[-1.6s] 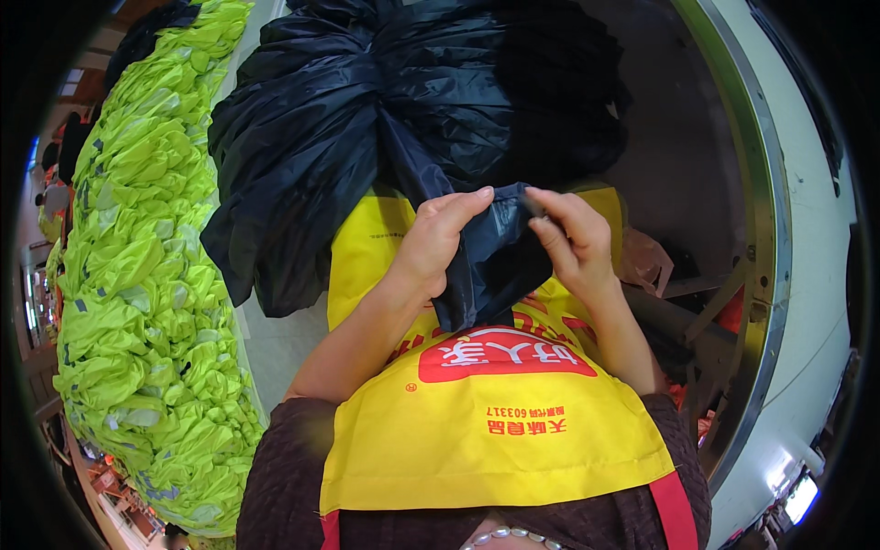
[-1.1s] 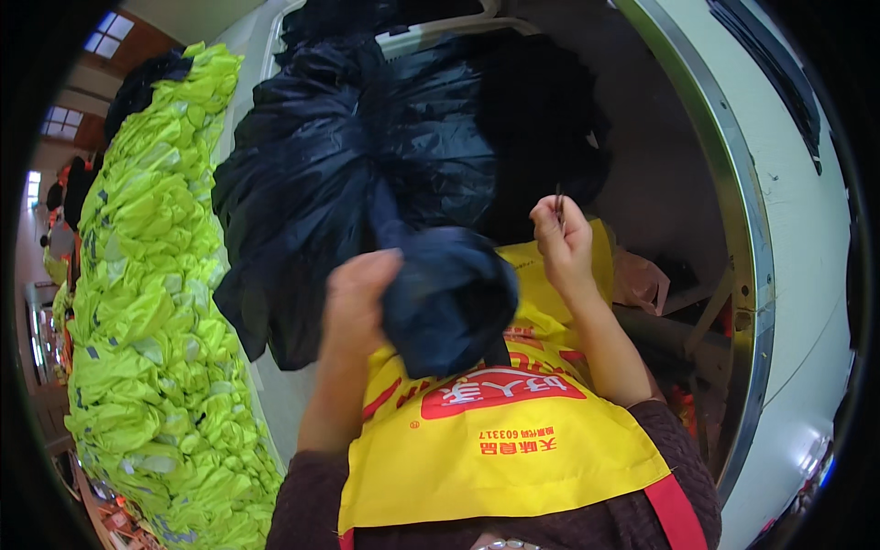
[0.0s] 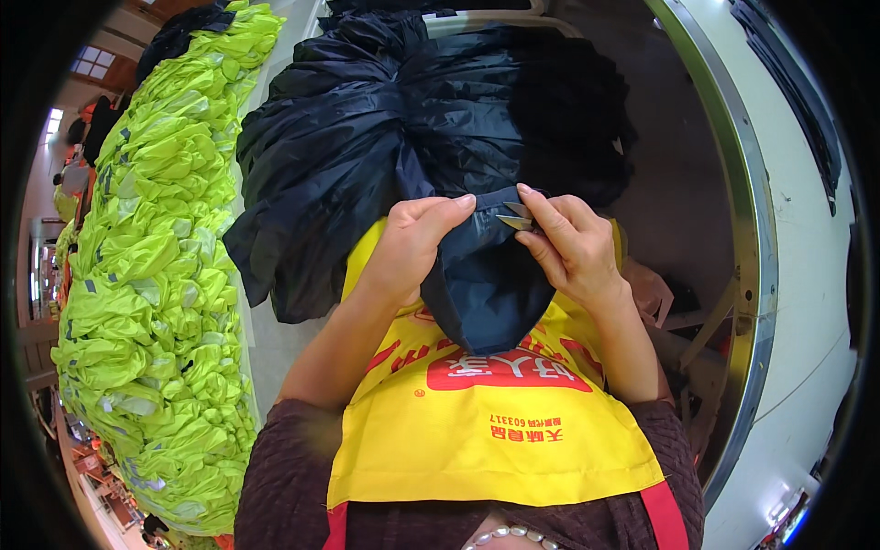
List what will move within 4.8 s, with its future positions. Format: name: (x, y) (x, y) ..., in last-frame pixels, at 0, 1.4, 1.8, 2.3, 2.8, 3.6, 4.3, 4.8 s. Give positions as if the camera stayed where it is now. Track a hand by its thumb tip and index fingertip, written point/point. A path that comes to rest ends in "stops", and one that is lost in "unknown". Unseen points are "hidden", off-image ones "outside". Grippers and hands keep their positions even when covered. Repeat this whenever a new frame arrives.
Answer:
metal thread snips: (520, 219) (567, 218) (595, 162) (568, 205) (507, 291) (568, 199) (538, 160) (554, 186)
navy fabric trouser leg: (484, 272) (343, 229) (305, 236) (292, 232) stops
navy fabric trouser leg: hidden hidden hidden (570, 105) (453, 178) (481, 239) (461, 222) (466, 231)
left hand: (464, 198)/(485, 216) (275, 180)/(306, 164) (253, 265)/(261, 256) (236, 202)/(229, 194) (416, 145)/(427, 139) (420, 209)/(422, 213) (450, 238)/(439, 181) (407, 234)/(415, 232)
right hand: (522, 232)/(523, 191) (534, 203)/(544, 207) (581, 162)/(577, 168) (559, 132)/(571, 119) (516, 270)/(513, 264) (551, 210)/(544, 210) (488, 181)/(497, 170) (535, 198)/(551, 175)

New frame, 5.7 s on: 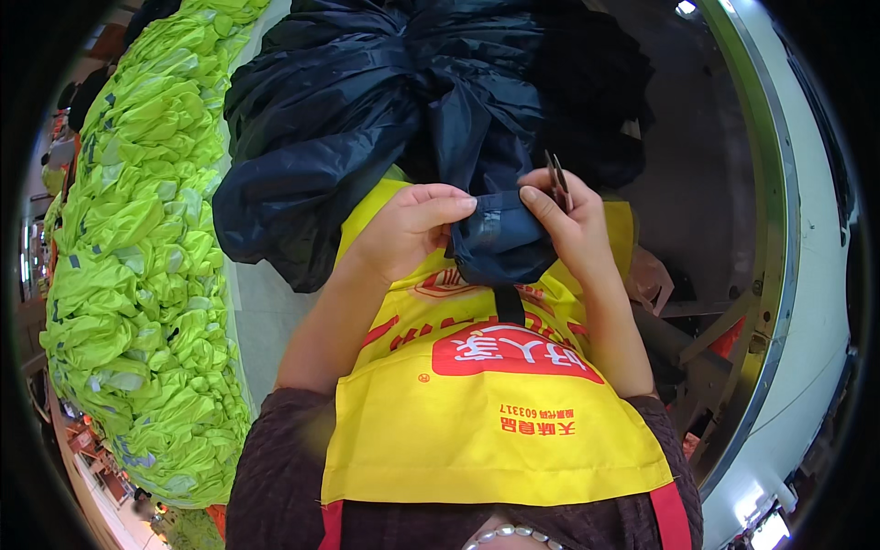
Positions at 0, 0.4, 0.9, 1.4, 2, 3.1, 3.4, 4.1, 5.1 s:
metal thread snips: (558, 183) (524, 238) (598, 224) (534, 234) (534, 236) (537, 143) (525, 142) (538, 279) (623, 268)
navy fabric trouser leg: (498, 234) (490, 236) (524, 240) (523, 238) (527, 244) (292, 171) stops
navy fabric trouser leg: hidden hidden hidden hidden hidden (516, 147) (546, 144) (532, 201) (519, 272)
left hand: (459, 201)/(477, 205) (475, 201)/(485, 217) (492, 204)/(502, 225) (490, 201)/(498, 221) (498, 207)/(505, 224) (204, 258)/(197, 260) (417, 211)/(412, 179) (528, 103)/(548, 138) (482, 239)/(483, 230)
right hand: (535, 190)/(541, 182) (515, 226)/(513, 211) (578, 240)/(569, 219) (538, 250)/(544, 221) (539, 249)/(546, 226) (538, 157)/(547, 150) (510, 154)/(518, 147) (542, 287)/(551, 265) (579, 270)/(583, 261)

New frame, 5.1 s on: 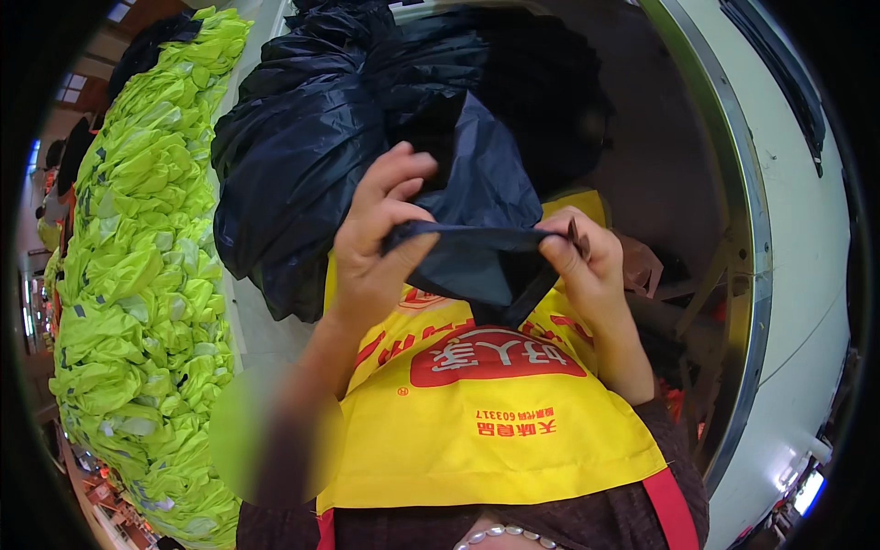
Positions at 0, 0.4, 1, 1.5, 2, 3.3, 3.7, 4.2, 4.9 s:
metal thread snips: (577, 238) (554, 196) (555, 171) (538, 152) (530, 121) (607, 192) (566, 162) (563, 204) (555, 202)
navy fabric trouser leg: (481, 261) (472, 252) (274, 183) (262, 243) (266, 221) stops
navy fabric trouser leg: hidden hidden hidden hidden (502, 204) (511, 197) (484, 232) (469, 207) (474, 248)
left hand: (433, 230)/(433, 222) (422, 210)/(430, 209) (175, 191)/(191, 164) (230, 305)/(237, 300) (435, 208)/(432, 186) (489, 242)/(453, 177) (413, 165)/(432, 168) (404, 179)/(410, 170) (459, 179)/(472, 191)
right hand: (535, 248)/(538, 239) (528, 212)/(517, 214) (532, 176)/(522, 185) (540, 157)/(545, 152) (519, 130)/(531, 144) (565, 194)/(569, 193) (555, 176)/(541, 187) (538, 216)/(539, 217) (532, 225)/(529, 225)

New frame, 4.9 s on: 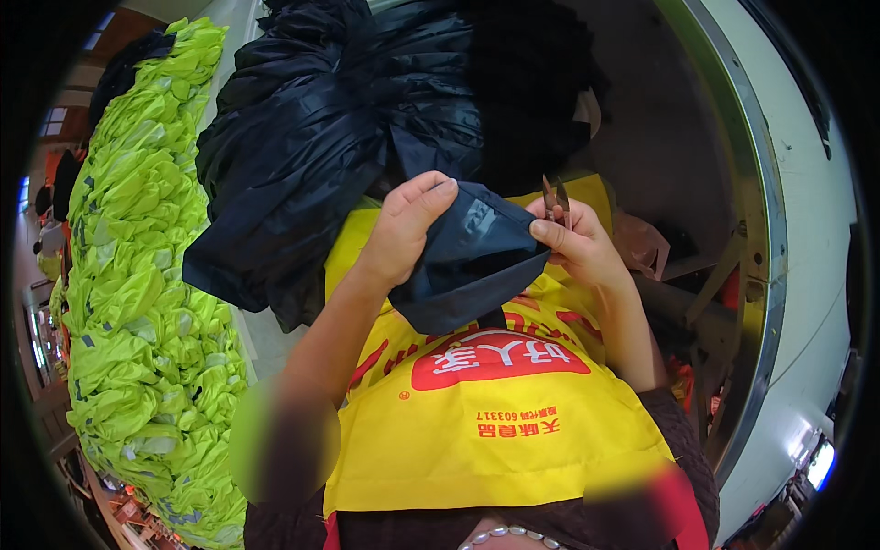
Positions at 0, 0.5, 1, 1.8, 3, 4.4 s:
metal thread snips: (555, 201) (526, 225) (516, 269) (515, 220) (538, 166) hidden
navy fabric trouser leg: (470, 258) (471, 263) (481, 270) (485, 275) (205, 217) (323, 320)
left hand: (448, 185)/(463, 197) (453, 193)/(465, 196) (481, 200)/(473, 202) (480, 206)/(481, 193) (126, 199)/(139, 182) (397, 184)/(397, 167)
right hand: (531, 228)/(527, 228) (510, 228)/(512, 203) (513, 234)/(512, 224) (517, 239)/(525, 202) (526, 174)/(525, 175) (528, 130)/(524, 122)

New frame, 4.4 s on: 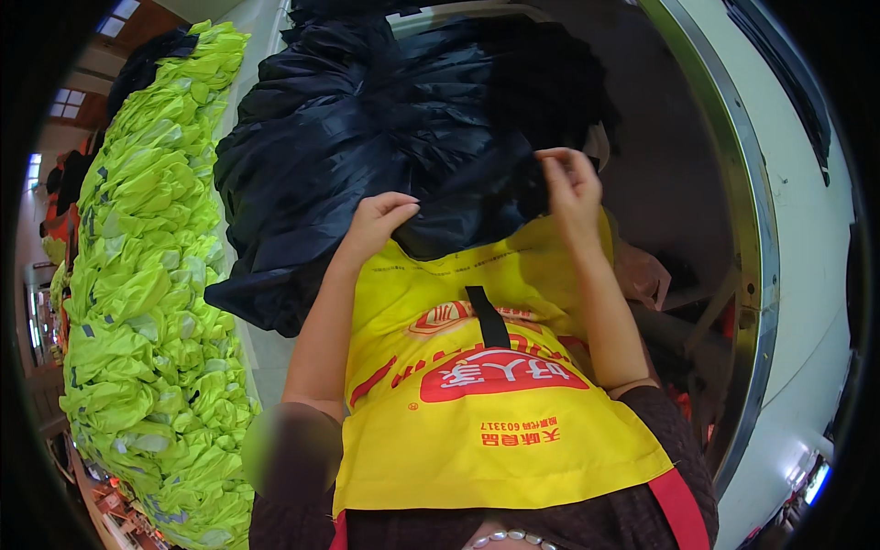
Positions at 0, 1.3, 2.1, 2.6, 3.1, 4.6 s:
metal thread snips: hidden (588, 226) (568, 210) (536, 216) (554, 219) (543, 313)
navy fabric trouser leg: (474, 199) (476, 170) (452, 252) (448, 250) (467, 258) (480, 318)
left hand: (413, 209)/(414, 192) (428, 204)/(414, 177) (470, 227)/(454, 215) (467, 220)/(427, 224) (439, 259)/(431, 213) (507, 265)/(516, 278)
right hand: (542, 165)/(538, 156) (545, 229)/(546, 219) (529, 227)/(524, 212) (518, 244)/(513, 237) (540, 238)/(532, 242) (525, 311)/(527, 300)

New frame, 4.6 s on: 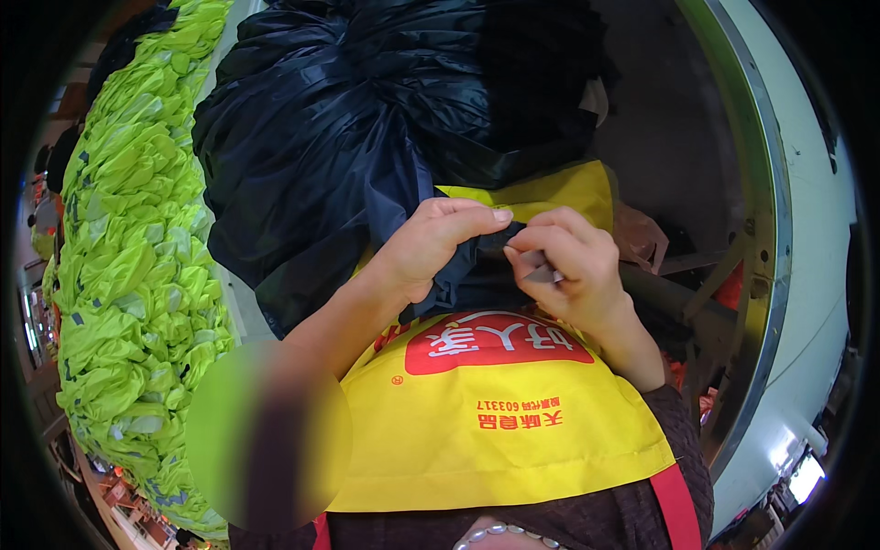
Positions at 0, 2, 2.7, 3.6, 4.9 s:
metal thread snips: (540, 267) (535, 159) (455, 95) (585, 175) (558, 194)
navy fabric trouser leg: (470, 272) (282, 247) (262, 283) stops
navy fabric trouser leg: hidden (479, 162) (453, 172) (505, 210) (439, 185)
left hand: (500, 212)/(510, 228) (282, 273)/(293, 270) (466, 213)/(421, 140) (459, 198)/(448, 127) (317, 128)/(300, 100)
right hand: (520, 264)/(523, 251) (532, 168)/(539, 163) (438, 101)/(435, 121) (549, 184)/(544, 181) (521, 199)/(507, 197)

